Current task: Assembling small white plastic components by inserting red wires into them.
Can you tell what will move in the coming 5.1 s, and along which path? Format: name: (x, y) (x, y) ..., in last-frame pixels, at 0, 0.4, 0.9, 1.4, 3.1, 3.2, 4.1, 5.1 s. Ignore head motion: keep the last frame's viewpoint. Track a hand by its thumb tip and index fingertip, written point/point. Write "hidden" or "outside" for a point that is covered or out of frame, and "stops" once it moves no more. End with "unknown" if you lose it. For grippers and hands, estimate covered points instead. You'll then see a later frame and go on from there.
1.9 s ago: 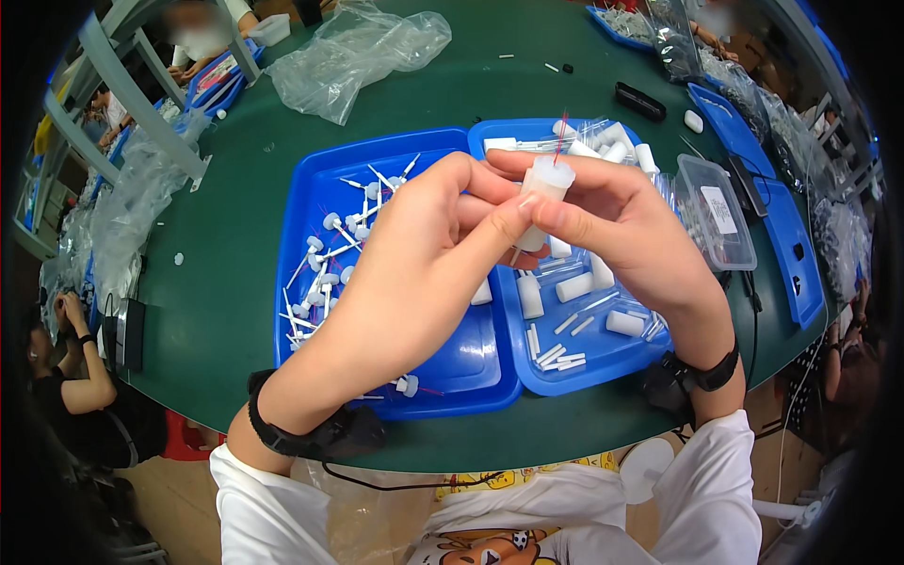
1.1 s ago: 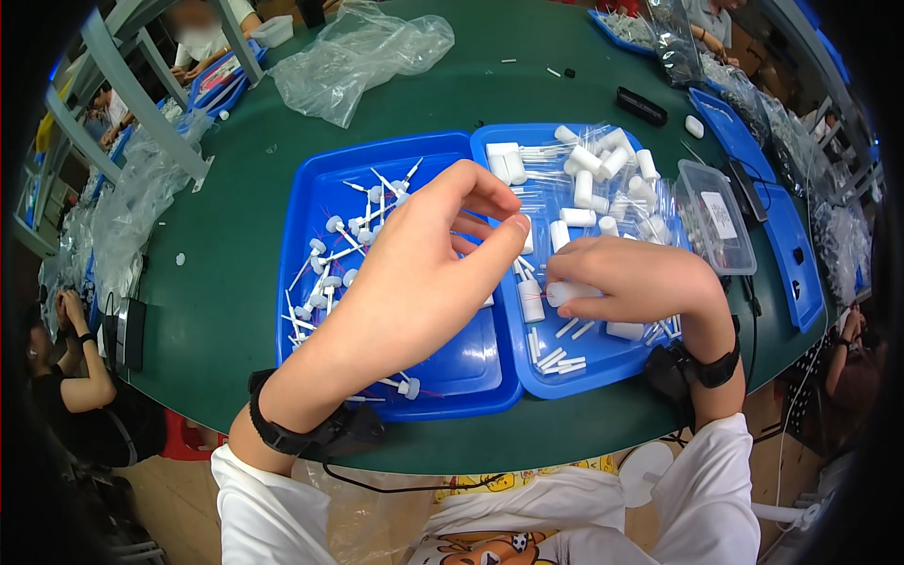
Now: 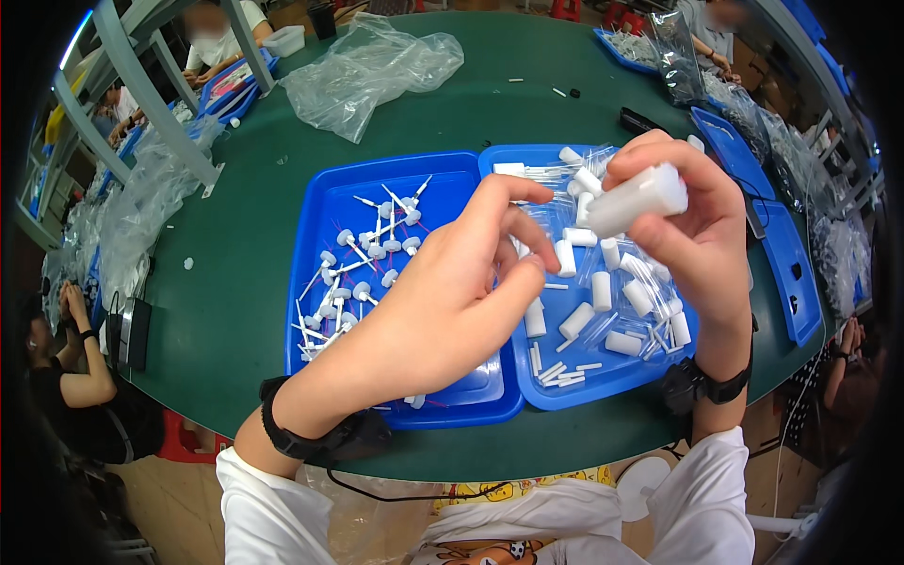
white capped cylinder with red wire: (636, 202) (603, 237) (578, 251) (546, 256) (564, 246) (565, 247) (537, 275) (524, 264)
clear plastic tube: (521, 253) (547, 252) (537, 267) (523, 276) (556, 283) (557, 283) (530, 292) (522, 275)
left hand: (541, 265)/(547, 205) (569, 286)/(565, 249) (556, 293)/(558, 248) (549, 294)/(544, 257) (560, 235)/(599, 242) (562, 237)/(598, 244) (543, 257)/(582, 250) (511, 201)/(563, 212)
right hand: (639, 228)/(612, 168) (593, 272)/(594, 225) (565, 287)/(557, 234) (547, 289)/(518, 191) (591, 242)/(599, 213) (593, 242)/(600, 213) (565, 290)/(571, 243) (531, 325)/(546, 214)

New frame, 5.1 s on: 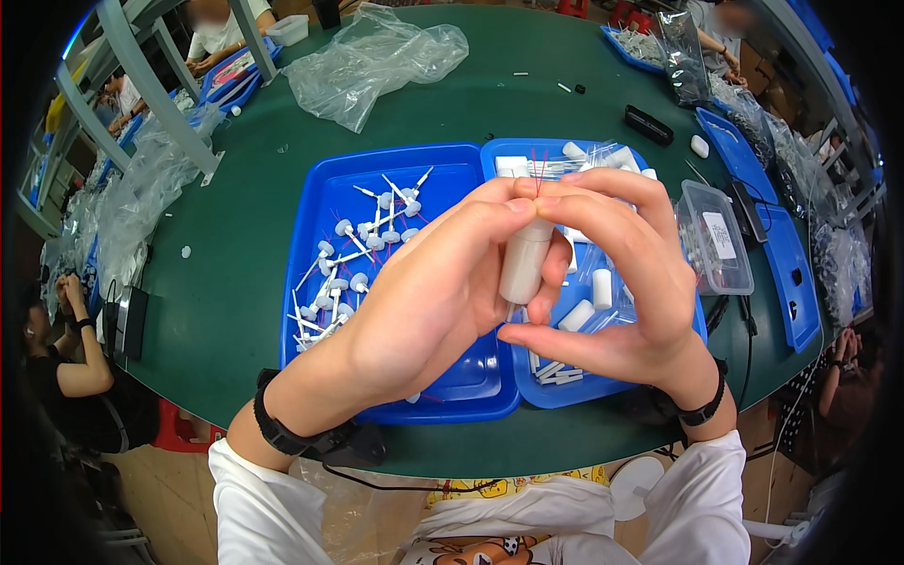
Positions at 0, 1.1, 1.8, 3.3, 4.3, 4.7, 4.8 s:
white capped cylinder with red wire: (525, 260) (520, 267) (536, 253) (547, 344) (591, 319) (590, 339) (590, 341)
clear plastic tube: (523, 271) (519, 277) (533, 264) (531, 357) (563, 352) (577, 350) (575, 354)
left hand: (514, 195)/(566, 207) (507, 202)/(561, 220) (519, 179)/(586, 237) (637, 369)/(622, 353) (622, 338)/(637, 318) (631, 374)/(644, 326) (625, 383)/(638, 331)
right hand: (530, 322)/(549, 209) (524, 317)/(537, 221) (533, 322)/(569, 189) (542, 372)/(477, 362) (598, 325)/(492, 303) (645, 305)/(509, 290) (638, 315)/(500, 294)

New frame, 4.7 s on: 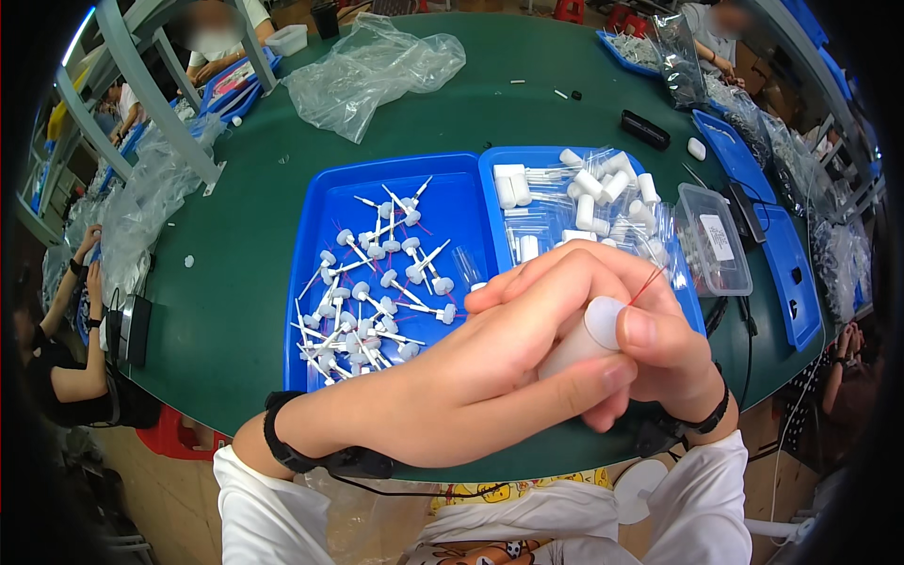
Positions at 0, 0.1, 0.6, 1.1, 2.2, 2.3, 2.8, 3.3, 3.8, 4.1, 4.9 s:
white capped cylinder with red wire: (585, 343) (585, 346) (558, 387) (564, 394) (584, 294) (580, 287) (588, 303) (569, 331) (563, 370) (572, 389) (588, 287)
clear plastic tube: (572, 355) (571, 359) (539, 395) hidden (580, 301) (575, 292) (582, 312) (562, 338) (545, 379) (548, 400) (585, 296)
left hand: (626, 377)/(638, 330) (620, 386)/(632, 335) (612, 455)/(583, 414) (613, 439)/(584, 422) (599, 305)/(616, 277) (597, 300)/(614, 264) (616, 329)/(619, 249) (603, 366)/(603, 301) (611, 421)/(612, 366) (610, 434)/(625, 383) (613, 326)/(623, 239)
right hand: (636, 310)/(506, 297) (629, 320)/(499, 301) (536, 440)/(465, 381) (541, 433)/(464, 353) (625, 254)/(533, 222) (643, 259)/(559, 221) (635, 237)/(597, 236) (592, 289)/(516, 241) (537, 408)/(462, 310) (538, 408)/(458, 318) (642, 378)/(619, 158)

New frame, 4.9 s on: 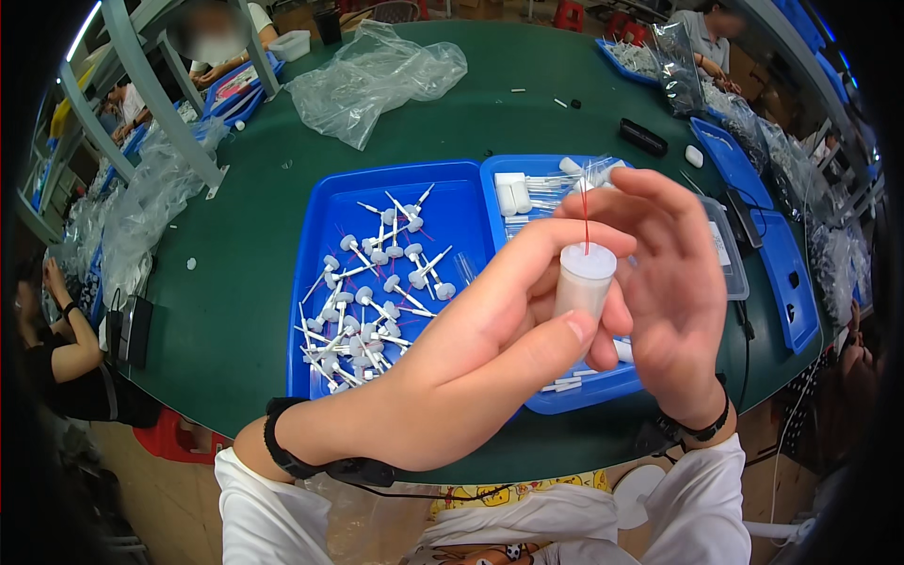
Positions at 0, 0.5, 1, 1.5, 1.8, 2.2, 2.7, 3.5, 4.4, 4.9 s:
white capped cylinder with red wire: (582, 290) (576, 280) (589, 293) (577, 269) (583, 274) (589, 290) (580, 266) (573, 279) (554, 267) (539, 280)
clear plastic tube: (579, 298) (573, 289) (587, 300) (574, 276) (580, 280) (586, 296) (577, 273) (572, 286) (552, 274) (538, 288)
left hand: (605, 324)/(615, 244) (592, 310)/(602, 238) (606, 327)/(610, 251) (595, 300)/(598, 226) (591, 290)/(603, 226) (604, 307)/(621, 255) (590, 307)/(582, 249) (571, 290)/(592, 262) (568, 277)/(580, 258) (518, 248)/(567, 240)
right hand: (634, 372)/(610, 168) (548, 332)/(602, 239) (553, 342)/(608, 264) (541, 320)/(607, 221) (535, 333)/(619, 230) (540, 345)/(629, 276) (529, 348)/(640, 233) (540, 335)/(603, 258) (536, 301)/(567, 238) (517, 359)/(587, 221)

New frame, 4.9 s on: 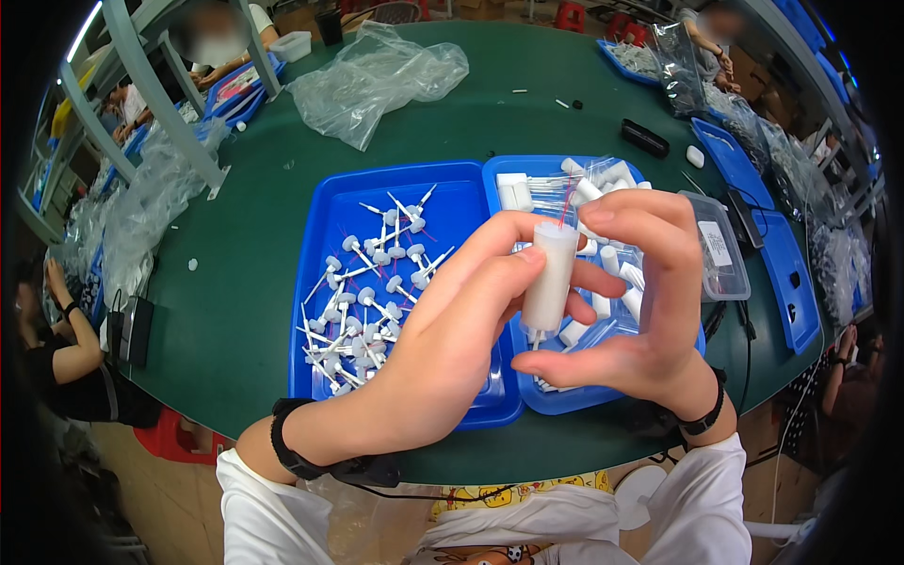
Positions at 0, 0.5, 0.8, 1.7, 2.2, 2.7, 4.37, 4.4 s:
white capped cylinder with red wire: (547, 278) (539, 256) (500, 364) (498, 374) stops
clear plastic tube: (545, 287) (538, 264) (502, 368) (499, 377) stops
white slit foam sleeve: hidden (489, 309) (489, 309) hidden hidden (482, 213) (539, 224) (533, 227)
left hand: (525, 246)/(574, 239) (507, 227)/(538, 217) (513, 247)/(519, 217) (452, 330)/(478, 318) (441, 331)/(468, 322) (509, 233)/(507, 188) (525, 193)/(543, 178) (527, 196)/(541, 180)
right hand: (523, 358)/(595, 219) (532, 314)/(569, 214) (512, 392)/(511, 342) (555, 332)/(558, 330) (554, 337)/(557, 332) (554, 277)/(562, 257) (602, 227)/(572, 189) (602, 229)/(570, 191)

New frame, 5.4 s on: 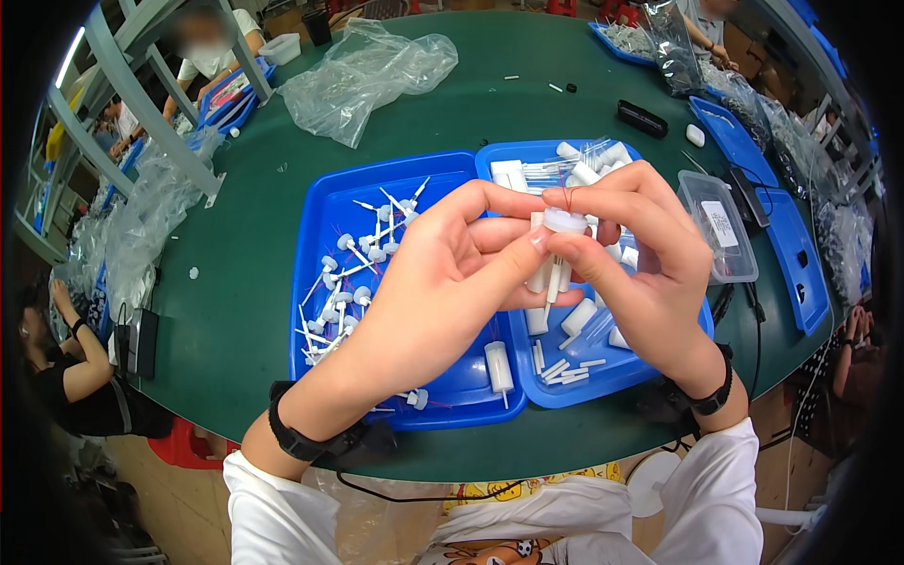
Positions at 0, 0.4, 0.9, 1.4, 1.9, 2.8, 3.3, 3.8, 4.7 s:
white slit foam sleeve: (542, 254) (543, 252) (540, 248) (535, 245) (529, 243) (544, 230) (562, 211) (554, 233) (572, 232)
white stemmed cap with red wire: (564, 226) (571, 232) (571, 219) (562, 217) (556, 215) (561, 214) (576, 177) (570, 202) (622, 224)
clear plastic tube: hidden hidden hidden hidden hidden hidden hidden (472, 273) (521, 252)
left hand: (543, 233)/(551, 208) (553, 258)/(557, 214) (556, 256)/(555, 210) (542, 254)/(533, 207) (560, 258)/(534, 217) (529, 239)/(528, 208) (512, 278)/(511, 261) (485, 318)/(467, 297) (544, 284)/(535, 224)
right hand: (563, 250)/(560, 198) (567, 255)/(565, 205) (588, 242)/(570, 202) (588, 220)/(561, 194) (574, 228)/(559, 201) (538, 256)/(527, 198) (557, 219)/(553, 178) (546, 252)/(546, 207) (573, 262)/(578, 203)

